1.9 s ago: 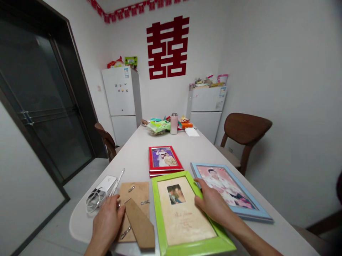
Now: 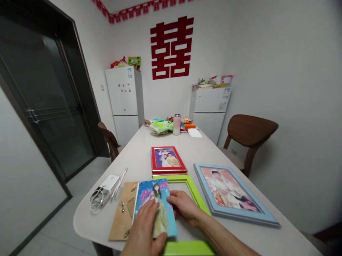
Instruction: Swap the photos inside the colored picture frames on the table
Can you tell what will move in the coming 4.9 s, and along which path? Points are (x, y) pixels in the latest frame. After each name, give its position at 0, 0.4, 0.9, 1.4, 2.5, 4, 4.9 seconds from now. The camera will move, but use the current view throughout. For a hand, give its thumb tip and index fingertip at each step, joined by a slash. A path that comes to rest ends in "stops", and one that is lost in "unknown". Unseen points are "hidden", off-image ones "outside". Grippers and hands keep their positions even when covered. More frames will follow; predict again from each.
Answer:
girl's photo with cream paper backing: (156, 208) (155, 185) (191, 211) (187, 212) (182, 214) (185, 188) hidden
brown backing board with stand: (130, 210) (130, 210) (130, 210) (130, 210) (130, 210) (171, 207) (182, 207)
left hand: (157, 233)/(158, 204) (151, 204)/(152, 190) (166, 218)/(160, 198) (174, 241)/(167, 209) (166, 224)/(163, 200) (153, 241)/(157, 204) (183, 255)/(172, 213)
right hand: (165, 199)/(160, 197) (174, 184)/(170, 183) (196, 190)/(188, 182) (191, 190)/(182, 184) (186, 202)/(185, 198) (187, 208)/(176, 192) (196, 200)/(189, 197)

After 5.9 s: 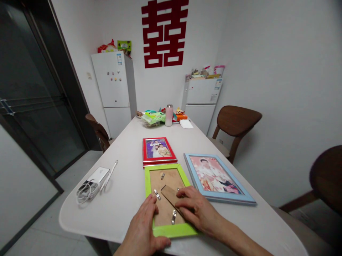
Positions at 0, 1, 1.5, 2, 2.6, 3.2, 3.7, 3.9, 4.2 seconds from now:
left hand: (163, 244)/(160, 210) (162, 246)/(158, 215) (163, 248)/(159, 214) (162, 249)/(159, 215) (161, 246)/(160, 219) (198, 245)/(193, 207) (206, 245)/(197, 205) (202, 243)/(197, 210) (210, 234)/(197, 191)
right hand: (182, 206)/(175, 207) (160, 201)/(157, 203) (162, 203)/(154, 203) (165, 184)/(160, 182) (164, 171)/(164, 172) (185, 183)/(180, 183) (198, 196)/(192, 185) (204, 196)/(197, 187) (200, 185)/(187, 182)

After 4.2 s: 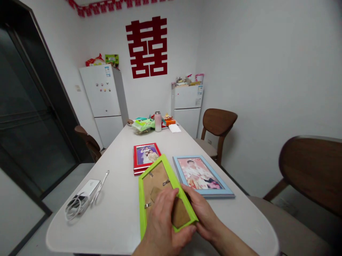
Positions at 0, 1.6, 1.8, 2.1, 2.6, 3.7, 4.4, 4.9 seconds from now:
lime green picture frame: (163, 198) (200, 175) stops
red picture frame with purple photo: (148, 155) (148, 155) (148, 156) (147, 170) (155, 204) stops
right hand: (180, 185)/(171, 183) (162, 170)/(158, 162) (149, 171)/(146, 166) (145, 191)/(144, 182) (167, 185)/(170, 169) (166, 191)/(165, 194) (144, 188)/(144, 191) (148, 186)/(144, 182)

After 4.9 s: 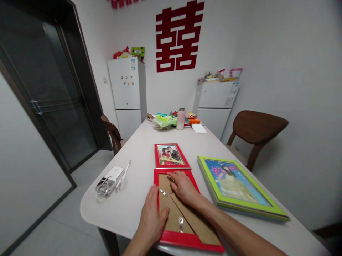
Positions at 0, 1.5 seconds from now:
red picture frame with purple photo: (182, 206) (190, 204)
brown backing board with stand: (182, 205) (158, 201)
left hand: (164, 209)/(157, 186) (147, 191)/(150, 191)
right hand: (173, 183)/(168, 178) (168, 209)/(162, 198)

